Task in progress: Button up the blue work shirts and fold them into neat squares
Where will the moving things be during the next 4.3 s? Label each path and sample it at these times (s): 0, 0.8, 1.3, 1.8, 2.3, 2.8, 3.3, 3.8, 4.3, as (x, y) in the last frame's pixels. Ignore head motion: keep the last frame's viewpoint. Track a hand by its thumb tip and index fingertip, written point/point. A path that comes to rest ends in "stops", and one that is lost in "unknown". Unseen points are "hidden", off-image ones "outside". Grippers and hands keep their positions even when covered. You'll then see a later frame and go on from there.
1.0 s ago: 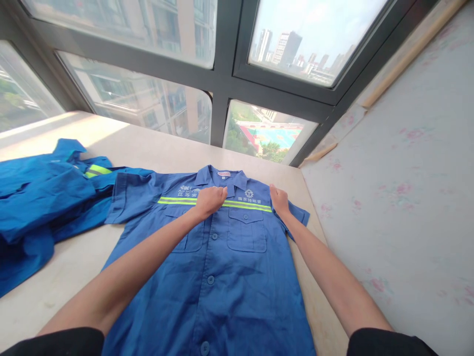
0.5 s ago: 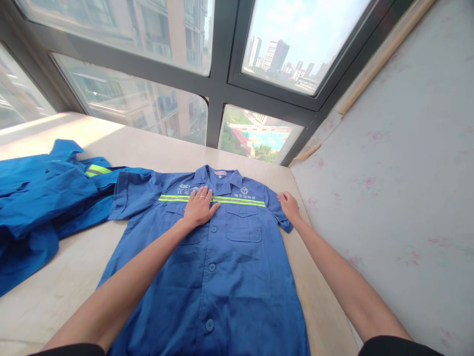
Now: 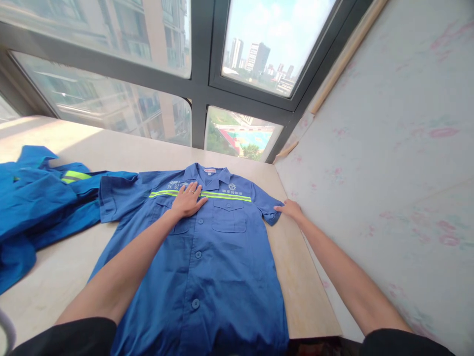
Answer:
left hand: (206, 198)/(201, 186) (204, 197)/(202, 187) (236, 216)/(238, 204) (263, 239)/(258, 218) (263, 247)/(260, 225) (268, 243)/(261, 221) (257, 206)/(256, 201) (262, 198)/(256, 188) (263, 195)/(254, 184)
right hand: (274, 208)/(281, 204) (268, 215)/(274, 221) (268, 213)/(268, 220) (270, 208)/(278, 212) (276, 207)/(275, 208) (272, 187)/(274, 188) (272, 192)/(273, 192) (278, 202)/(281, 202) (273, 212)/(276, 207)

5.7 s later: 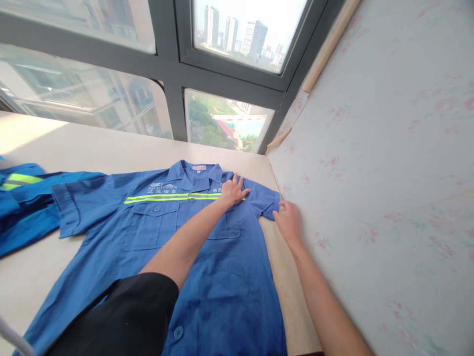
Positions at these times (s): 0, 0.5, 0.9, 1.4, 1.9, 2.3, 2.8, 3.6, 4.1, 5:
left hand: (250, 188)/(242, 177) (246, 191)/(240, 181) (245, 192)/(239, 181) (249, 192)/(242, 180) (249, 194)/(241, 183) (236, 186)/(228, 178) (233, 185)/(226, 178) unknown
right hand: (274, 212)/(277, 203) (271, 218)/(265, 217) (276, 219)/(270, 215) (266, 193)/(268, 193) (268, 186)/(270, 188) (276, 202)/(277, 204) (267, 209)/(268, 208) (240, 218)/(234, 207) (254, 218)/(244, 209) (253, 224)/(245, 220)

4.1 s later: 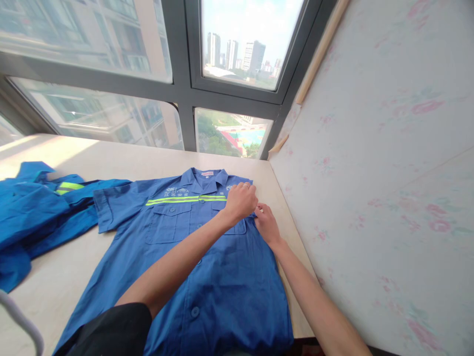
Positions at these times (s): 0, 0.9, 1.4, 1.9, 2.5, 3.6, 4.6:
left hand: (253, 196)/(252, 193) (251, 187)/(249, 188) (259, 186)/(251, 185) (250, 186)/(250, 185) (248, 192)/(235, 189) (234, 204)/(244, 196) (250, 220)/(246, 202)
right hand: (259, 216)/(249, 208) (258, 221)/(250, 218) (257, 222)/(249, 219) (257, 222)/(249, 219) (260, 223)/(250, 210) (264, 219)/(261, 219) (242, 188)/(244, 183)

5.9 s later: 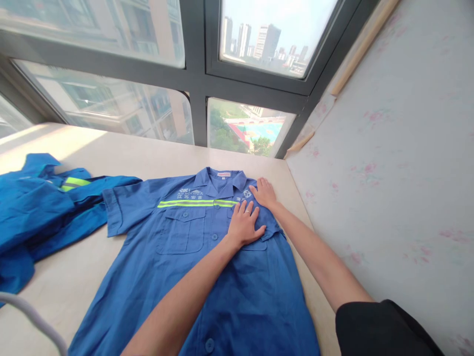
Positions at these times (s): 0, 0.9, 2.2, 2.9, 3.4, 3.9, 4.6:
blue short-sleeved work shirt with reflective stripe: (213, 262) (213, 265) (213, 246) (208, 251) (214, 248) (214, 247) (216, 256)
left hand: (265, 227)/(259, 208) (225, 262)/(225, 236) (127, 198)/(119, 203) (184, 216)/(183, 217) (172, 220)/(172, 203) (167, 228)/(167, 207) (165, 223)/(163, 205)
right hand: (251, 186)/(257, 179) (257, 183)/(264, 176) (156, 216)/(163, 200) unknown

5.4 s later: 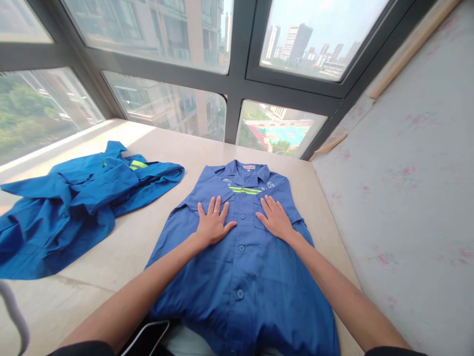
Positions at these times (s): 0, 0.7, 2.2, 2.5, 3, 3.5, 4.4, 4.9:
blue short-sleeved work shirt with reflective stripe: (241, 243) (241, 229) (239, 232) (241, 235) (242, 238) (241, 244) stops
left hand: (237, 222)/(229, 204) (234, 199)/(230, 184) (230, 338)/(238, 295) (218, 329)/(230, 296) (220, 332)/(224, 321) (219, 355)/(222, 343) (192, 319)/(209, 304) unknown
right hand: (258, 213)/(261, 200) (257, 197)/(260, 186) (272, 266)/(266, 248) (267, 290)/(265, 262) (260, 338)/(250, 326) outside/(259, 354) (285, 320)/(274, 309) (301, 317)/(291, 320)

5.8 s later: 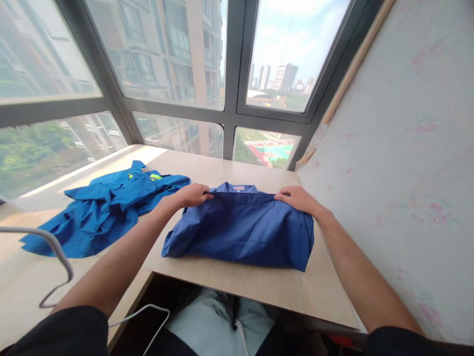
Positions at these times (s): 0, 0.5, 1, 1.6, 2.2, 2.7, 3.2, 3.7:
blue short-sleeved work shirt with reflective stripe: (238, 227) (237, 213) (237, 221) (237, 216) (235, 213) stops
left hand: (212, 196)/(206, 200) (210, 172)/(204, 176) (213, 179)/(211, 178) (239, 198)/(239, 190) (201, 199)/(204, 190) (217, 203)/(214, 197) (239, 238)/(243, 224) (179, 228)/(174, 218)
right hand: (275, 196)/(278, 202) (265, 178)/(269, 183) (264, 187)/(266, 192) (240, 208)/(242, 200) (265, 216)/(269, 207) (267, 217)/(271, 208) (226, 239)/(228, 221) (276, 249)/(278, 231)

